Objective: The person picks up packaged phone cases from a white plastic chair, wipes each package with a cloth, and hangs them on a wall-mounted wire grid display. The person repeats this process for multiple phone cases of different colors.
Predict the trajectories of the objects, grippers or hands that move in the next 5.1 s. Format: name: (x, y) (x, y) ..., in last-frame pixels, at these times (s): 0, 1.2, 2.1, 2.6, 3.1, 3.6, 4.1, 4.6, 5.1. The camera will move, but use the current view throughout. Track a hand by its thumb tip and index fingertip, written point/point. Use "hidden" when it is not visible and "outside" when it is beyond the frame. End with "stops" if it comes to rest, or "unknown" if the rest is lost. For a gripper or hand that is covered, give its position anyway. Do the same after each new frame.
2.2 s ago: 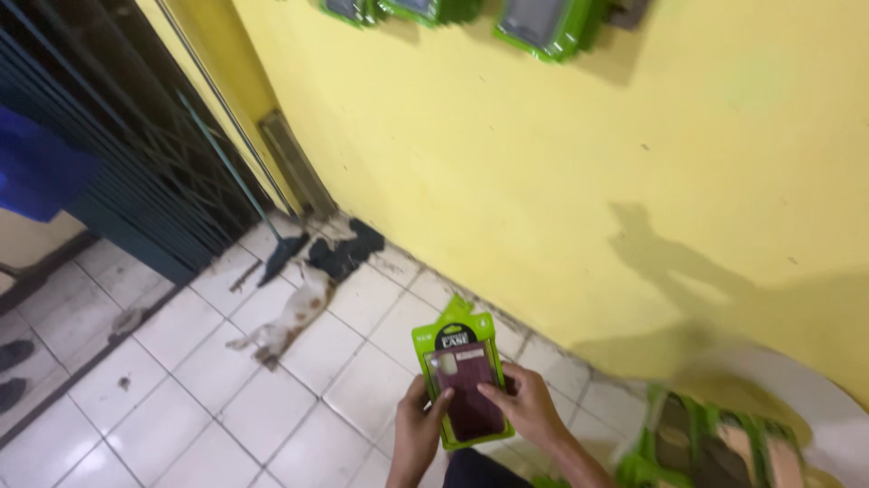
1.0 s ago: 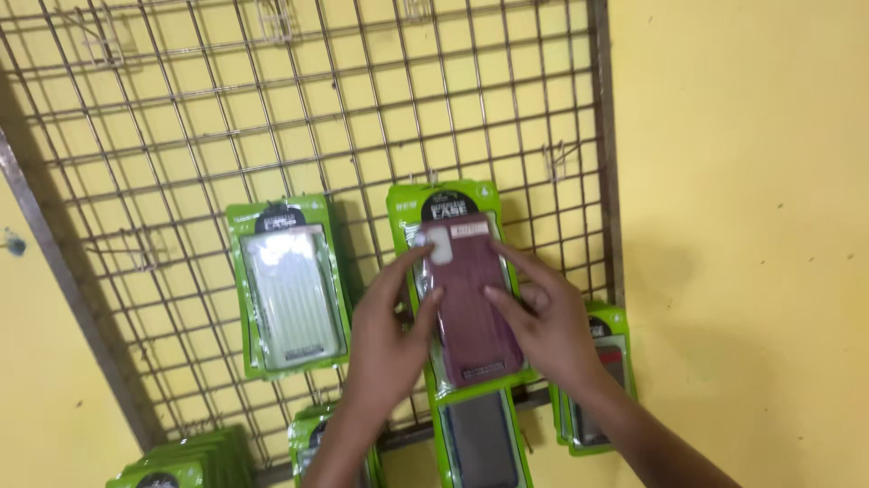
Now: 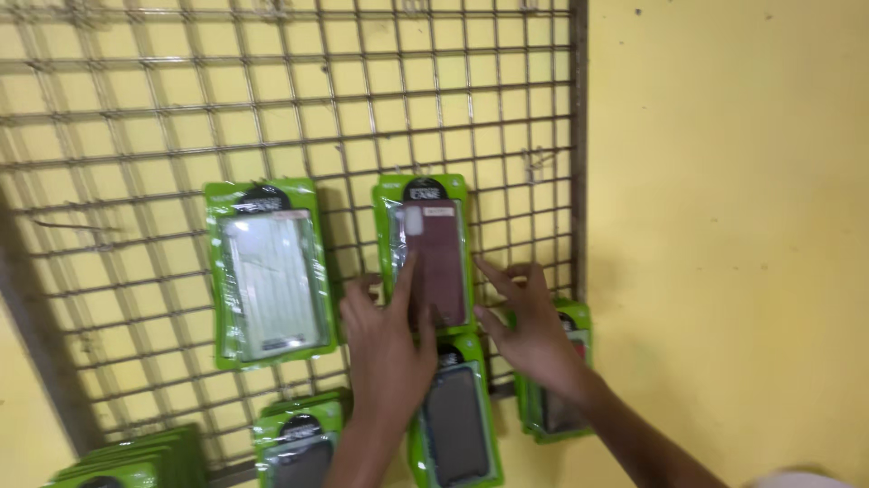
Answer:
left hand: (422, 317)/(408, 260) outside outside outside outside outside outside (782, 442)/(787, 428) (855, 454)/(846, 440)
right hand: (476, 312)/(479, 258) outside outside outside outside outside (822, 462)/(808, 421) outside/(861, 449) outside

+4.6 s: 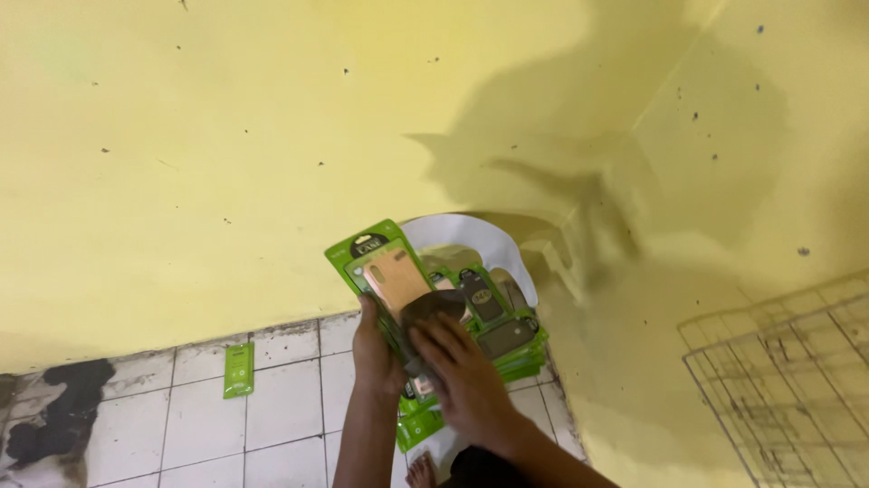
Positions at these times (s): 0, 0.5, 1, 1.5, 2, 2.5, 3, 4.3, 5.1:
pink ribbed phone case in green package: (396, 296) (433, 331) (408, 344) (363, 316) (416, 326) (424, 380) (396, 394) outside hidden
dark gray wiping cloth: (432, 323) (458, 319) (409, 273) (416, 392) (465, 334) (450, 360) (453, 344) hidden hidden
left hand: (361, 297)/(396, 276) (401, 339)/(431, 310) (379, 335)/(407, 302) (312, 314)/(358, 273) (391, 302)/(414, 279) (419, 366)/(392, 349) (377, 388)/(348, 372) outside unknown
right hand: (433, 377)/(417, 333) (430, 375)/(436, 326) (393, 338)/(381, 289) (429, 466)/(395, 423) (482, 336)/(477, 307) (454, 332)/(453, 324) (456, 337)/(455, 311) outside unknown

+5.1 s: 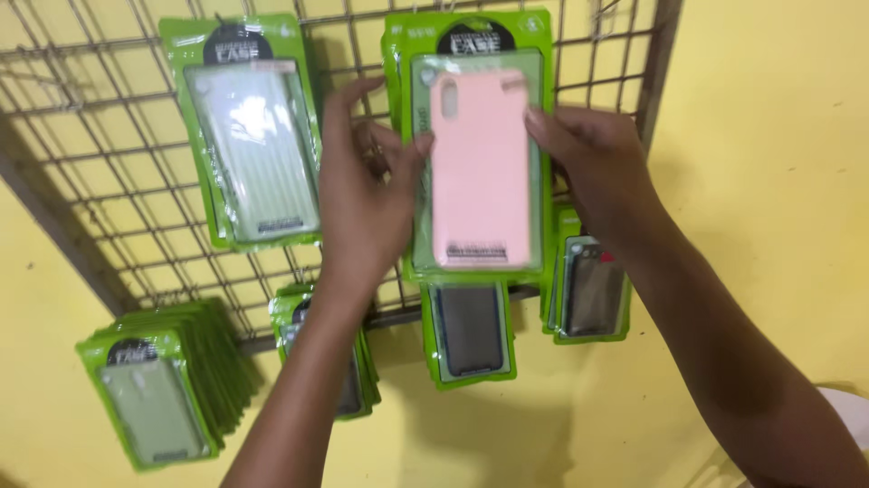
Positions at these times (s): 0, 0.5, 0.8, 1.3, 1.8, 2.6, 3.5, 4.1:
pink ribbed phone case in green package: (479, 156) (467, 118) (459, 103) (389, 158) hidden hidden hidden hidden
pink ribbed phone case in green package: (755, 466) (755, 466) (755, 466) (755, 466) (755, 466) (755, 466) (755, 466) (810, 471)
left hand: (424, 148)/(378, 91) (425, 103)/(403, 65) (435, 125)/(409, 68) (497, 396)/(491, 366) outside outside outside (818, 487)/(788, 487)
right hand: (538, 130)/(520, 150) (510, 75)/(509, 112) (500, 83)/(510, 114) (596, 386)/(596, 381) outside outside outside outside

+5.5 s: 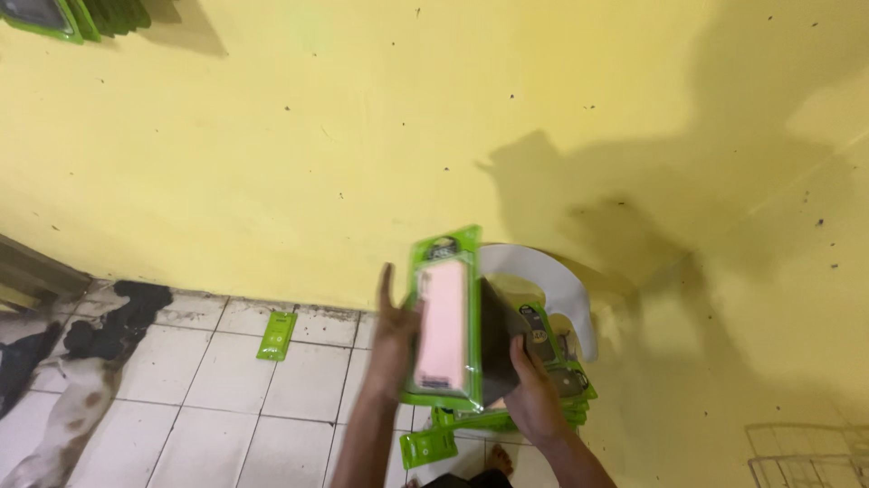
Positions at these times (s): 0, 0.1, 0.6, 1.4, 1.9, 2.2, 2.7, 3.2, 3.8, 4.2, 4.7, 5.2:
pink ribbed phone case in green package: (444, 323) (467, 336) (450, 352) (402, 304) (425, 329) (437, 361) (462, 387) (441, 411) (359, 424) (280, 468) (51, 476) outside
dark gray wiping cloth: (498, 339) (486, 312) (562, 283) (412, 364) (497, 398) (512, 336) (498, 388) (499, 367) (525, 396) stops
left hand: (418, 301)/(391, 264) (453, 335)/(444, 295) (419, 345)/(434, 313) (347, 314)/(397, 287) (403, 330)/(403, 323) (426, 356)/(432, 354) (451, 366)/(458, 365) (422, 395)/(427, 393) (325, 427)/(334, 412) outside/(231, 471) outside outside
right hand: (516, 344)/(491, 331) (490, 351)/(478, 332) (548, 313)/(533, 323) (428, 419)/(417, 384) (503, 363)/(506, 346) (503, 362)/(520, 331) (512, 363)/(519, 367) (505, 372)/(507, 363) (382, 381)/(378, 394) (276, 439)/(283, 454) (59, 438)/(68, 455) outside

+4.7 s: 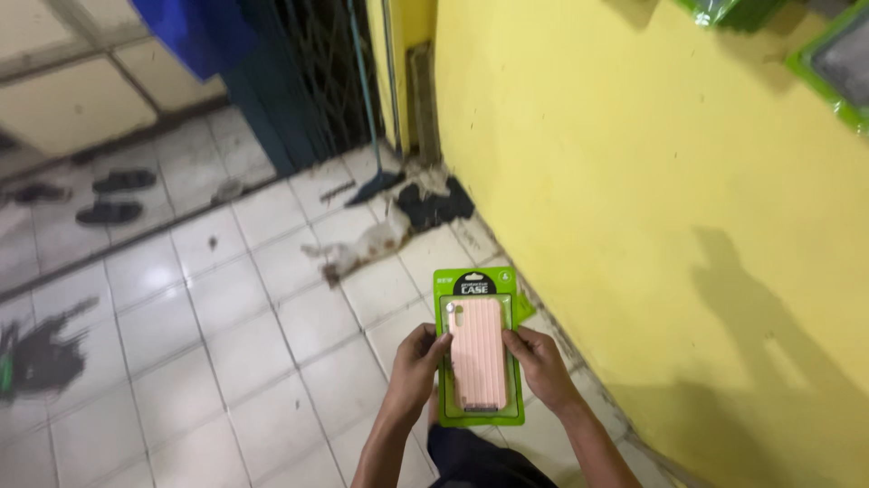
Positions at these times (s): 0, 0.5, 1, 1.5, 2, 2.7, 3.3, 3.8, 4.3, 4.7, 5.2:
pink ribbed phone case in green package: (478, 350) (511, 221) outside outside outside hidden hidden hidden hidden hidden hidden
left hand: (449, 332)/(454, 339) (487, 196)/(495, 200) outside outside outside (586, 301)/(587, 315) outside outside outside outside outside
right hand: (506, 335)/(491, 345) (545, 223)/(535, 226) outside unknown

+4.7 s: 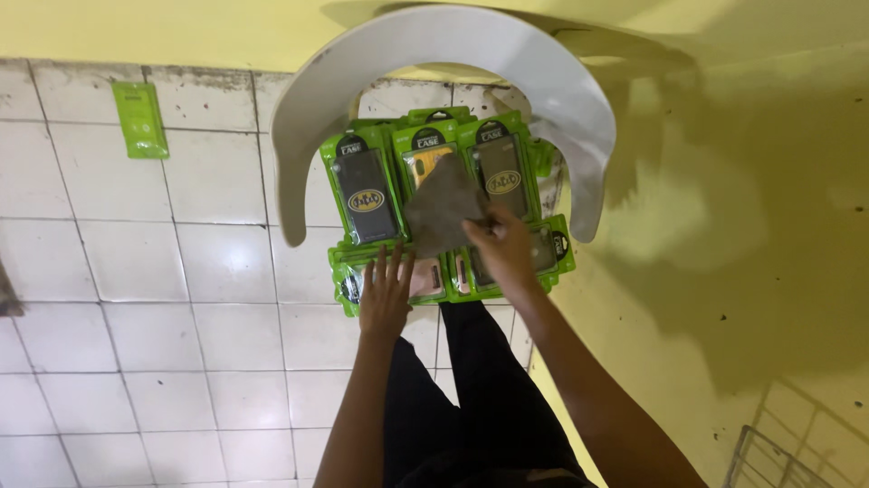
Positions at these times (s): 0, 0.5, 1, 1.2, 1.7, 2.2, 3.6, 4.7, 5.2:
pink phone case with wide camera slot in green package: (403, 279) (406, 286) outside outside outside outside outside (356, 338) (339, 365)
dark gray wiping cloth: (444, 207) (546, 296) outside outside outside outside outside (423, 199) (423, 205)
left hand: (411, 310)/(410, 254) (408, 329)/(405, 272) outside outside unknown
right hand: (463, 228)/(471, 229) (589, 311)/(560, 276) outside unknown

